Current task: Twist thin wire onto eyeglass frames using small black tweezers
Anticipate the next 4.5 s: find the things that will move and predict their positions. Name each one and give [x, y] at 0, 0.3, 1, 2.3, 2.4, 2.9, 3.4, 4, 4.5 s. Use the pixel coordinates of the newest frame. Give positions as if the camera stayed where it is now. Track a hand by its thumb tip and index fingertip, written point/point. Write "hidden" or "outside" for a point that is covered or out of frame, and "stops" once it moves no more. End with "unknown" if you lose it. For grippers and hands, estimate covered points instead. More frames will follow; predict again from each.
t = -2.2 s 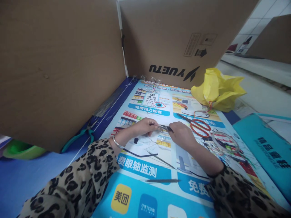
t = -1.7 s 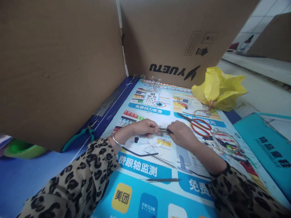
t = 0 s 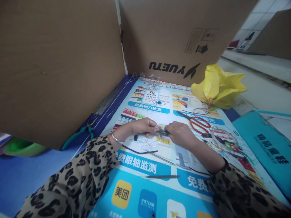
small black pliers with yellow handles: [166, 131] [168, 128] [167, 128] [165, 125] [165, 124] [166, 120] [163, 118] [168, 114] [163, 121]
thin silver looped wire frame: [159, 134] [160, 132] [155, 137] [156, 136] [156, 135] [157, 131] [156, 130] [157, 128] [157, 134]
left hand: [158, 133]/[157, 134] [160, 131]/[159, 132] [158, 133]/[158, 133] [149, 128]/[146, 128] [148, 127]/[147, 128] [150, 125]/[150, 126] [154, 120]/[153, 121] [154, 122]/[154, 122] [157, 122]/[155, 123]
right hand: [170, 132]/[168, 132] [169, 130]/[166, 129] [168, 130]/[165, 129] [165, 127]/[164, 126] [164, 126]/[163, 126] [162, 122]/[161, 123] [158, 122]/[158, 123] [163, 120]/[161, 120] [158, 125]/[158, 126]

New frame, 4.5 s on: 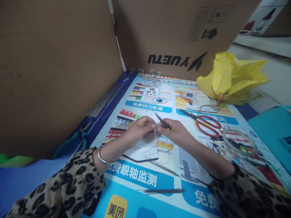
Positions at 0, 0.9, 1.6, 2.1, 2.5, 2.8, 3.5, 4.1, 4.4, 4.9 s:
small black pliers with yellow handles: [164, 124] [165, 121] [165, 121] [173, 116] [168, 119] [161, 135] [160, 145] [163, 143] [195, 141] [222, 145]
thin silver looped wire frame: [157, 138] [157, 138] [152, 134] [149, 136] hidden hidden hidden hidden hidden hidden
left hand: [157, 125]/[154, 126] [157, 128]/[154, 128] [149, 124]/[148, 125] [141, 120]/[141, 114] [152, 136]/[152, 124] [154, 138]/[156, 126] [154, 138]/[158, 127] [153, 139]/[159, 129] stops
right hand: [158, 129]/[158, 129] [159, 127]/[158, 127] [158, 126]/[158, 126] [166, 120]/[164, 122] [162, 123]/[161, 125] [157, 139]/[160, 138] [163, 150]/[163, 145] [174, 148]/[171, 146] [205, 148]/[202, 147] [224, 152]/[227, 155]

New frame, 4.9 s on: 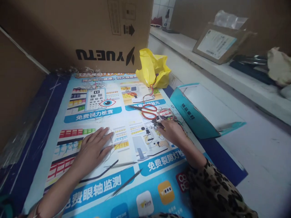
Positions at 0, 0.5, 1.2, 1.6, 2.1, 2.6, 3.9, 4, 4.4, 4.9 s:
small black pliers with yellow handles: [158, 124] [165, 121] [178, 116] [152, 126] [118, 128] [119, 129] [114, 137] [115, 137] [117, 136] [117, 137]
tiny silver wire piece: hidden hidden [170, 121] [141, 131] hidden hidden hidden hidden [110, 126] [108, 130]
left hand: [111, 147]/[114, 134] [110, 146]/[113, 134] [110, 146]/[113, 134] [116, 144]/[118, 134] [106, 130]/[114, 121] [106, 130]/[116, 128] [99, 129]/[108, 126] [100, 129]/[109, 126] [105, 130]/[111, 126] [102, 129]/[102, 131]

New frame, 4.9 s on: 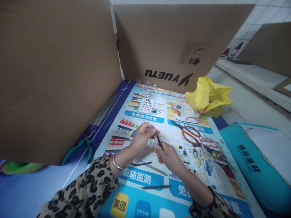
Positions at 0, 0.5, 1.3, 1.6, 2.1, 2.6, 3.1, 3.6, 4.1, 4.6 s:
small black pliers with yellow handles: [160, 142] [160, 142] [154, 145] [154, 145] [153, 145] [154, 145] [159, 141] stops
tiny silver wire piece: [156, 132] [155, 134] [150, 135] hidden hidden hidden [156, 133] stops
left hand: [156, 130]/[154, 131] [157, 130]/[154, 131] [151, 124]/[153, 126] [152, 128]/[156, 128] [150, 127]/[153, 127] [152, 130]/[155, 129] [155, 131]/[158, 133] [153, 133]/[156, 133] stops
right hand: [155, 145]/[157, 151] [157, 144]/[158, 145] [151, 149]/[152, 158] [150, 148]/[152, 156] [151, 149]/[151, 157] [150, 148]/[150, 157] [155, 145]/[156, 153] stops

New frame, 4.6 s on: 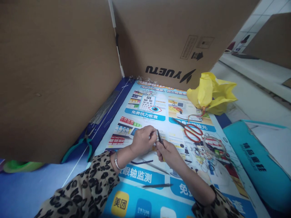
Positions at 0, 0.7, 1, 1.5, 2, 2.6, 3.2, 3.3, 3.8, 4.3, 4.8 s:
small black pliers with yellow handles: [160, 139] [160, 139] [159, 140] [161, 146] [164, 137] [163, 131] [163, 133] [163, 133] [163, 133] [166, 133] [165, 133]
thin silver looped wire frame: hidden hidden hidden [147, 144] [147, 144] [147, 144] [152, 140] [152, 140] [152, 138] [154, 133] [154, 133]
tiny silver wire piece: [157, 130] [157, 129] [155, 130] [151, 135] [156, 138] [157, 130] [155, 131] [155, 130] [155, 131] [157, 129] [157, 130]
left hand: [153, 133]/[155, 134] [154, 132]/[154, 133] [152, 130]/[153, 132] [149, 133]/[149, 136] [153, 140]/[152, 141] [147, 128]/[147, 128] [147, 133]/[149, 130] [147, 133]/[149, 128] [149, 132]/[146, 132] [151, 131]/[151, 133] [151, 130]/[150, 131]
right hand: [156, 141]/[158, 150] [156, 142]/[159, 150] [156, 144]/[159, 151] [159, 149]/[164, 155] [157, 139]/[157, 139] [158, 131]/[158, 132] [157, 132]/[157, 133] [157, 132]/[157, 133] [158, 132]/[157, 133] [160, 132]/[159, 132] [160, 132]/[159, 132]

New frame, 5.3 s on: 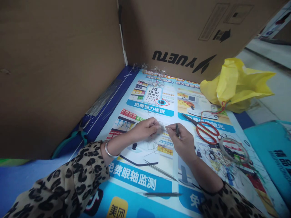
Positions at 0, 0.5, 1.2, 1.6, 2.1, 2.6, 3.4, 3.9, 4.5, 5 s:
small black pliers with yellow handles: [177, 131] [177, 131] [174, 135] [175, 133] [176, 132] [176, 133] [173, 133] [177, 131] [169, 130] [174, 129]
left hand: [160, 127]/[158, 129] [162, 131]/[160, 137] [162, 130]/[161, 132] [160, 130]/[159, 135] [161, 130]/[159, 135] [161, 130]/[160, 134] [159, 131]/[157, 135] [157, 127]/[156, 130] stops
right hand: [169, 129]/[168, 129] [169, 130]/[168, 129] [168, 133]/[164, 130] [169, 132]/[166, 130] [168, 130]/[166, 129] [170, 131]/[167, 129] [167, 132]/[165, 130] [170, 130]/[168, 129] [170, 132]/[166, 128] [176, 130]/[171, 126]

